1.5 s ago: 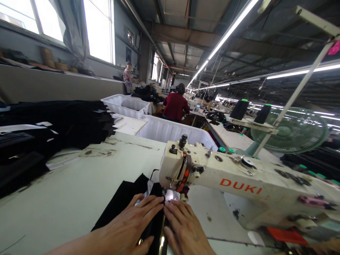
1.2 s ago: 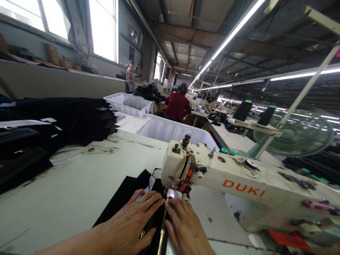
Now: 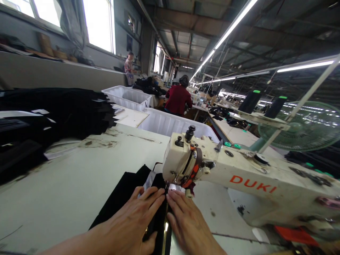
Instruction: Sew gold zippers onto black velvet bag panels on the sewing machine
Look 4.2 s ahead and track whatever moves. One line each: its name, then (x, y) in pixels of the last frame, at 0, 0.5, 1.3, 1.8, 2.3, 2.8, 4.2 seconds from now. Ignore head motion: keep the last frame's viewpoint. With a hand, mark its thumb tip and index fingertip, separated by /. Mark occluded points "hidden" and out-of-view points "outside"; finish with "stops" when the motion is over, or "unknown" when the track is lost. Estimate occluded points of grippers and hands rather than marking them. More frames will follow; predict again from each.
black velvet panel with leather trim and white label: (129, 212) (129, 211) (126, 211) (125, 225) (121, 237) (120, 233) (134, 201)
gold zipper with black tape: (166, 229) (166, 226) (166, 228) (167, 252) outside outside (168, 217)
left hand: (148, 231)/(167, 198) (146, 235)/(166, 200) (150, 225)/(167, 196) outside/(141, 250) outside outside (153, 247)/(177, 237)
right hand: (168, 214)/(166, 197) (171, 214)/(166, 197) (175, 210)/(167, 196) outside outside outside (177, 208)/(180, 192)

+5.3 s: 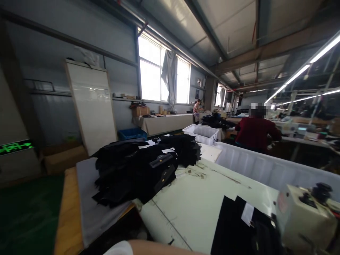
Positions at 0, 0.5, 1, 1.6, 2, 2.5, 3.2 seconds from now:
black velvet panel with leather trim and white label: hidden hidden (240, 248) (252, 251) (250, 250) (246, 233) (245, 222)

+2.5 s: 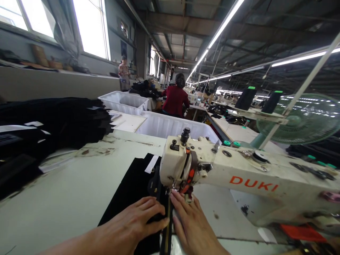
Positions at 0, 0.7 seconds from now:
black velvet panel with leather trim and white label: (134, 198) (139, 185)
gold zipper with black tape: (168, 216) (168, 204)
left hand: outside/(175, 225) (149, 251)/(170, 205)

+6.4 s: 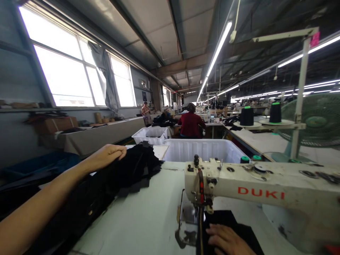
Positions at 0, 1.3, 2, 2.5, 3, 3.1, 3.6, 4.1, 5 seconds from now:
black velvet panel with leather trim and white label: (231, 232) (230, 247) (227, 243) (228, 246) (231, 248) (232, 247) (231, 248) (228, 242) (227, 237)
gold zipper with black tape: hidden (199, 249) (198, 249) (201, 252) (202, 252) (202, 251) (199, 243) (199, 238) (198, 235)
plain black velvet panel: hidden (165, 235) (167, 239) (169, 241) (169, 243) (170, 242) (171, 232) (171, 230) (171, 228)
left hand: (128, 156)/(125, 158) (187, 224)/(190, 204) (181, 230)/(189, 213) (185, 232)/(194, 217) (188, 235)/(196, 219) (191, 239)/(197, 217) (193, 254)/(199, 222) (192, 251)/(200, 224) (185, 236)/(199, 227)
right hand: (213, 246)/(207, 242) (205, 238)/(196, 222) (207, 228)/(193, 217) (209, 239)/(194, 232) (213, 253)/(200, 244) (211, 240)/(201, 223) (209, 246)/(197, 222) (210, 242)/(198, 224) (210, 237)/(198, 223)

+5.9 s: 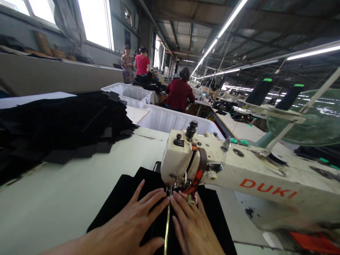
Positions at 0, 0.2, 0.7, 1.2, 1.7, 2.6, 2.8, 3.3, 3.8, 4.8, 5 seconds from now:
black velvet panel with leather trim and white label: (203, 223) (202, 232) outside outside outside outside outside outside (205, 227) (200, 198) (201, 197)
gold zipper with black tape: (167, 225) (166, 235) (167, 254) outside outside (167, 253) outside (166, 252) (167, 226) (169, 195) (169, 194)
plain black velvet panel: (130, 212) (129, 220) (111, 245) (108, 252) (108, 252) (110, 254) outside (113, 246) (125, 216) (139, 184) (140, 183)
left hand: (157, 235)/(175, 202) (157, 231)/(174, 198) outside outside outside outside outside outside outside (152, 235)/(172, 201) (153, 233)/(173, 202)
right hand: (173, 218)/(169, 199) (175, 214)/(169, 196) outside outside outside outside outside outside (169, 247)/(162, 248) (173, 205)/(169, 194) (177, 205)/(176, 191)

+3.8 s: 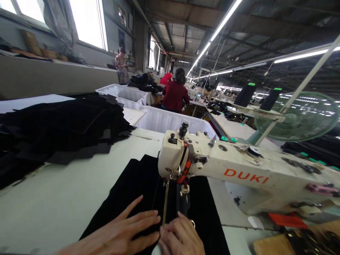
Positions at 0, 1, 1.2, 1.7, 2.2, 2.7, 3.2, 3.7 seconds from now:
black velvet panel with leather trim and white label: (197, 212) (194, 189) (194, 189) (196, 187) (197, 187) (198, 187) (197, 183) (197, 183)
gold zipper with black tape: (165, 214) (166, 187) (166, 187) (167, 185) (166, 185) (167, 184) stops
plain black velvet panel: (127, 205) (139, 179) (139, 178) (139, 177) (139, 174) (139, 173) stops
left hand: outside/(164, 239) (151, 221)/(168, 192) (152, 219)/(169, 193) (150, 219)/(167, 193) (154, 199)/(163, 191) (155, 202)/(167, 195) (154, 207)/(169, 189) (154, 208)/(169, 186)
right hand: (166, 230)/(160, 231) (170, 196)/(166, 187) (173, 196)/(172, 184) (174, 183)/(173, 180) (168, 194)/(166, 192) (168, 194)/(167, 192) (171, 190)/(166, 186) (171, 189)/(168, 186)

